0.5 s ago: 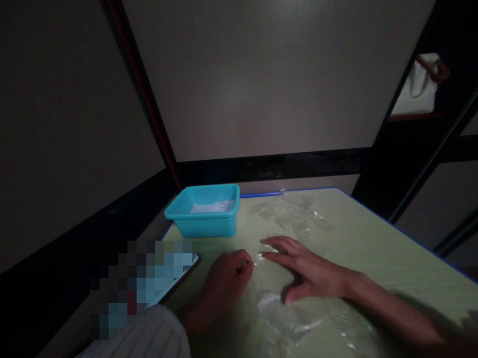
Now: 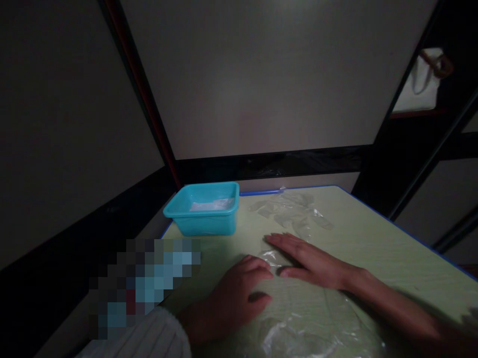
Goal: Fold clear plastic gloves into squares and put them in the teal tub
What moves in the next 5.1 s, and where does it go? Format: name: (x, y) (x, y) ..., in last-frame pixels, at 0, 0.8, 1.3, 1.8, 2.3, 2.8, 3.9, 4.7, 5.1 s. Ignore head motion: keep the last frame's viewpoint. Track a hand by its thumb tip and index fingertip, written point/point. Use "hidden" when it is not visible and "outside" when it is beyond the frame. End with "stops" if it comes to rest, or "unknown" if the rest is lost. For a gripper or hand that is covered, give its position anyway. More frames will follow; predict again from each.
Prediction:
clear plastic glove: (300, 310) (310, 314) (305, 294) (271, 256) (262, 258) (277, 267) (274, 279) (280, 287) (280, 293)
left hand: (264, 296)/(275, 283) outside/(302, 306) outside/(294, 302) (254, 271)/(259, 256) (275, 333)/(284, 311) (267, 306)/(276, 269) (257, 282)/(248, 242) (256, 270)/(247, 241) (268, 276)/(258, 243)
right hand: (279, 274)/(264, 241) (280, 253)/(269, 238) (292, 227)/(293, 219) (291, 230)/(288, 231) (284, 254)/(270, 246) (289, 263)/(275, 239) (282, 271)/(270, 233) (294, 277)/(287, 237) (265, 276)/(261, 241)

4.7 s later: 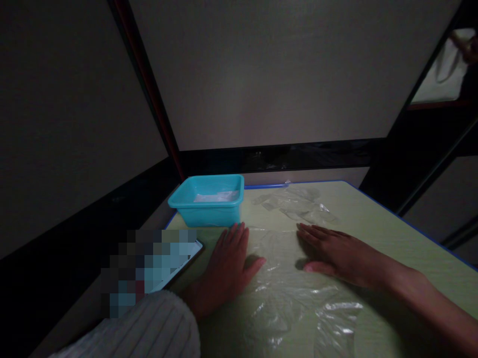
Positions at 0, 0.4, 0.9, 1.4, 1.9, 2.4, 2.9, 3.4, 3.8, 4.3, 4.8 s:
clear plastic glove: (284, 278) (284, 284) (289, 281) (288, 280) (283, 278) (272, 217) (275, 245) (278, 262) (271, 279) (272, 281) (286, 287)
left hand: (260, 261)/(251, 233) (272, 268)/(262, 236) (267, 269)/(259, 236) (242, 243)/(248, 235) (244, 225)/(240, 232) (248, 252)/(257, 256) (267, 294)/(277, 297) (265, 294)/(275, 294) (263, 272)/(274, 257) (269, 285)/(270, 249) (278, 302)/(275, 256)
right hand: (299, 269)/(292, 231) (269, 268)/(265, 234) (299, 245)/(291, 220) (304, 228)/(307, 235) (306, 214)/(312, 222) (315, 211)/(314, 210) (311, 221)/(310, 212) (300, 234)/(288, 223) (273, 292)/(261, 249) (277, 272)/(267, 238) (280, 254)/(273, 232)

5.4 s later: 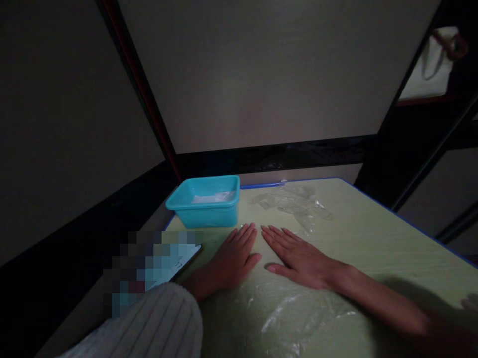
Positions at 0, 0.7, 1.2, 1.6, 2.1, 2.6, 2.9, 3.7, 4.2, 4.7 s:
clear plastic glove: (278, 288) (279, 284) (279, 285) (279, 287) (281, 289) (279, 290) (280, 289) (283, 288) (272, 274) (256, 273)
left hand: (258, 257)/(258, 232) (247, 240)/(250, 228) (242, 231)/(251, 233) (241, 231)/(250, 233) (250, 261)/(264, 250) (268, 284)/(272, 249) (269, 287)/(273, 250) (251, 255)/(252, 227) (255, 266)/(258, 258) outside
right hand: (266, 272)/(261, 234) (294, 232)/(287, 231) (293, 228)/(285, 231) (297, 227)/(287, 230) (312, 243)/(297, 249) (286, 291)/(268, 243) (304, 289)/(281, 244) (311, 257)/(295, 244) (298, 240)/(285, 235) (294, 245)/(287, 248)

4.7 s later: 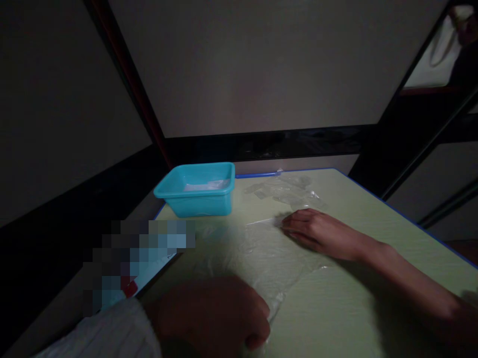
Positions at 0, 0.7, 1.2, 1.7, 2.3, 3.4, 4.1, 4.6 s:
clear plastic glove: (250, 261) (256, 259) (256, 262) (257, 263) (254, 251) (258, 255) (250, 253) (250, 252)
left hand: outside/(240, 354) (235, 291)/(238, 291) (232, 272)/(255, 261) (230, 269)/(257, 249) (286, 348)/(293, 279) (266, 280)/(280, 256) (291, 346)/(297, 284) (288, 347)/(302, 291)
right hand: (288, 234)/(281, 236) (286, 291)/(279, 284) (282, 285)/(263, 270) (289, 281)/(271, 262) (291, 269)/(281, 262) (286, 261)/(285, 251) (286, 252)/(279, 249) (290, 254)/(280, 248)

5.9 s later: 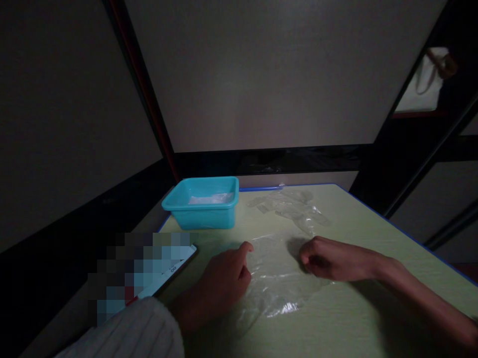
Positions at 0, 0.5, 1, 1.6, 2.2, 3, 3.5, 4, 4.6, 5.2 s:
clear plastic glove: (274, 276) (275, 284) (279, 287) (285, 290) (289, 290) (281, 290) (282, 290) (282, 294) stops
left hand: (240, 268)/(251, 258) (240, 266)/(252, 250) (238, 265)/(252, 238) (236, 264)/(249, 235) outside/(320, 353) (240, 251)/(249, 231) (263, 296)/(269, 256) (253, 259)/(257, 235) (258, 248)/(258, 229) (259, 245)/(258, 227)
right hand: (315, 270)/(315, 281) (347, 349)/(341, 343) (324, 333)/(324, 324) (312, 284)/(317, 277) (292, 245)/(293, 249) (294, 240)/(279, 233) (281, 252)/(267, 240) (293, 257)/(273, 261) (281, 256)/(283, 257) (277, 257)/(281, 260)

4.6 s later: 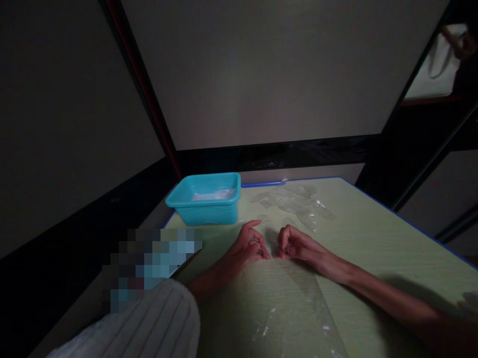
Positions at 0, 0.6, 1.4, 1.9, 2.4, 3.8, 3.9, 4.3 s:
clear plastic glove: (285, 286) (283, 289) (282, 282) (279, 276) (281, 276) (274, 244) (272, 243) (274, 235)
left hand: (260, 243)/(260, 224) (261, 239)/(260, 222) (256, 230)/(257, 224) (248, 230)/(253, 228) (255, 260)/(269, 260) (258, 227)/(251, 234) (255, 224)/(251, 231) (254, 244)/(244, 229)

